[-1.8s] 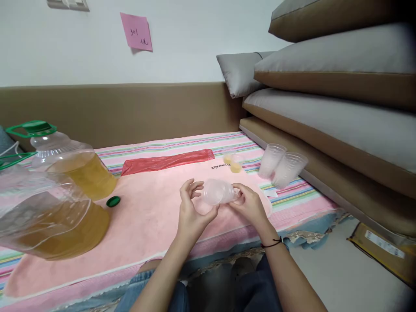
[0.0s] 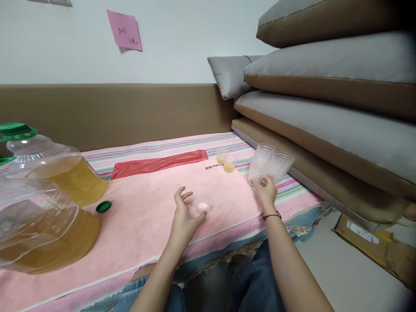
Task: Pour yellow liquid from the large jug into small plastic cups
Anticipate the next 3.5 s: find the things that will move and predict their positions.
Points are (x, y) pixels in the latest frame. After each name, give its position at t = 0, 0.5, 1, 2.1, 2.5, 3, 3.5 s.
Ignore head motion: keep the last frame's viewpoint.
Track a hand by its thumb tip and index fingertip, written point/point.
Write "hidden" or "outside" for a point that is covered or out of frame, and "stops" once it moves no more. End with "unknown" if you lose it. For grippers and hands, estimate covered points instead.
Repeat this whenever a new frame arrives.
large uncapped jug of yellow liquid: (42, 229) (42, 229) (42, 229) (32, 231) (29, 235) outside outside
left hand: (205, 210)/(186, 189) (153, 217)/(164, 226) (4, 301)/outside (13, 253)/(13, 241) (3, 261)/(14, 249) outside outside
right hand: (255, 177)/(260, 178) (254, 179)/(260, 178) (252, 197)/(260, 188) unknown

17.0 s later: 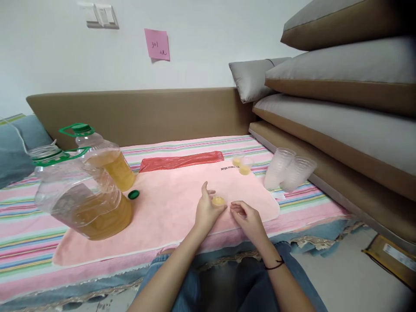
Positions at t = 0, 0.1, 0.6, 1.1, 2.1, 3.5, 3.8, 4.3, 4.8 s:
small clear plastic cup: (218, 198) (218, 198) (246, 178) (256, 172) (254, 178) stops
small clear plastic cup: hidden hidden hidden hidden hidden (277, 157) (248, 166) (223, 198) (225, 204)
left hand: (225, 206)/(208, 182) (225, 204)/(208, 181) (253, 181)/(236, 161) (261, 174)/(246, 157) (250, 175)/(242, 160) (290, 166)/(277, 137) (260, 175)/(246, 146) (229, 204)/(220, 179) (203, 207)/(193, 186)
right hand: (232, 209)/(230, 206) (232, 208)/(231, 205) (244, 201)/(242, 201) (253, 196)/(248, 197) (257, 195)/(253, 196) (270, 190)/(283, 180) (274, 191)/(290, 183) (267, 196)/(283, 187) (239, 210)/(239, 197)

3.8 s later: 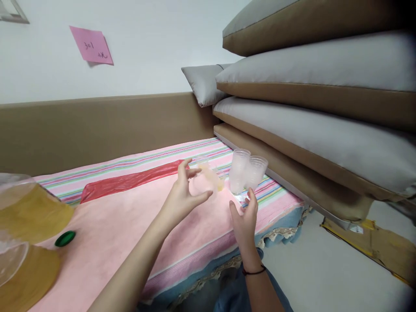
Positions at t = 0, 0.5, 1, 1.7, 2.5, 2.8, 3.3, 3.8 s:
large uncapped jug of yellow liquid: (23, 273) (23, 273) (23, 273) (23, 273) outside outside outside outside
small clear plastic cup: (200, 181) (183, 221) (186, 227) (183, 233) (172, 240) stops
left hand: (211, 191)/(194, 160) (187, 229)/(177, 199) (149, 245)/(136, 219) outside outside outside outside unknown
right hand: (234, 201)/(248, 188) (227, 208)/(243, 193) (200, 232)/(202, 214) (183, 245)/(195, 216) outside/(175, 263) outside/(121, 264) (23, 291)/(29, 298) outside/(68, 293)

